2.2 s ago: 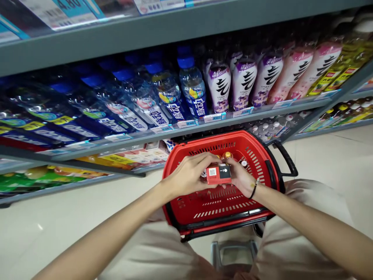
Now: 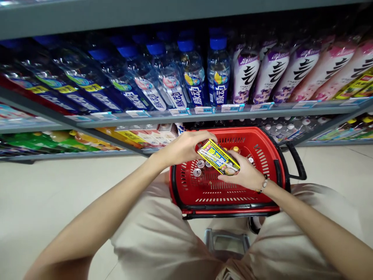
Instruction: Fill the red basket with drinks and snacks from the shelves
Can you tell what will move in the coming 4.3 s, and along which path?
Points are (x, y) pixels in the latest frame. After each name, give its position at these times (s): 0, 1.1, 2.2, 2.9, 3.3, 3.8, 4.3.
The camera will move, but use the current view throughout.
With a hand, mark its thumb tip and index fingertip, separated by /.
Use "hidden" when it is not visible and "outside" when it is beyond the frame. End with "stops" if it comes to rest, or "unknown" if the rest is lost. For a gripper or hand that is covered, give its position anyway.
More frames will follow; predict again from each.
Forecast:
small yellow and black coconut drink carton: (219, 157) (224, 159) (223, 157) (227, 148) (227, 152) (238, 161) (241, 168)
left hand: (208, 154)/(217, 144) (217, 165)/(225, 144) (221, 167)/(220, 143) (228, 161)/(225, 135) (229, 150)/(227, 134) (229, 148)/(229, 135) (229, 149)/(231, 143)
right hand: (217, 178)/(221, 157) (217, 179)/(218, 164) (221, 178)/(220, 158) (224, 162)/(229, 148) (221, 165)/(223, 151) (243, 142)/(218, 158) (242, 145)/(225, 183)

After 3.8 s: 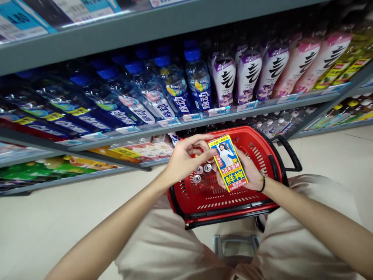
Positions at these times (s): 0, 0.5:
small yellow and black coconut drink carton: (228, 163) (232, 169)
left hand: (217, 151)/(216, 139) (216, 153)/(220, 146)
right hand: (231, 143)/(210, 163) (232, 146)/(219, 187)

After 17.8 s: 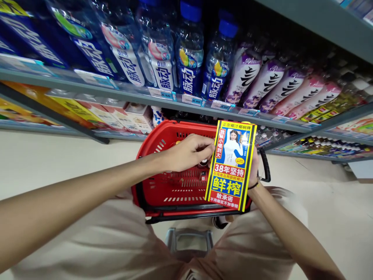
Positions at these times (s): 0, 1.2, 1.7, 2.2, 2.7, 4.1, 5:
large yellow and blue coconut drink carton: (231, 165) (230, 157) (229, 157) (228, 155) (232, 158) (242, 152) (242, 149)
left hand: (216, 151)/(206, 160) (225, 167)/(220, 170) (227, 167)/(224, 160) (227, 165)/(223, 160) (231, 174)/(224, 159) (235, 191)/(233, 168) (229, 185)/(232, 163)
right hand: (247, 140)/(232, 139) (247, 139)/(234, 140) (235, 145)/(226, 145) (235, 148)/(227, 141) (245, 138)/(230, 140) (253, 139)/(236, 145) (256, 137)/(236, 142)

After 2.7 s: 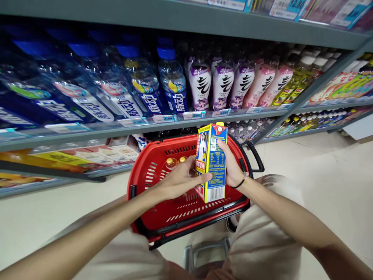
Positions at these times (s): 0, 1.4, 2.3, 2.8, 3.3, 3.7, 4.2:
large yellow and blue coconut drink carton: (212, 162) (219, 153) (215, 151) (210, 154) (205, 157) (201, 159) (194, 170)
left hand: (212, 177)/(207, 164) (213, 194)/(212, 171) (206, 190)/(207, 167) (206, 209)/(213, 179) (209, 206)/(208, 179) (194, 162)/(192, 140) (190, 181)/(183, 167)
right hand: (217, 140)/(206, 145) (225, 138)/(211, 149) (227, 136)/(212, 145) unknown

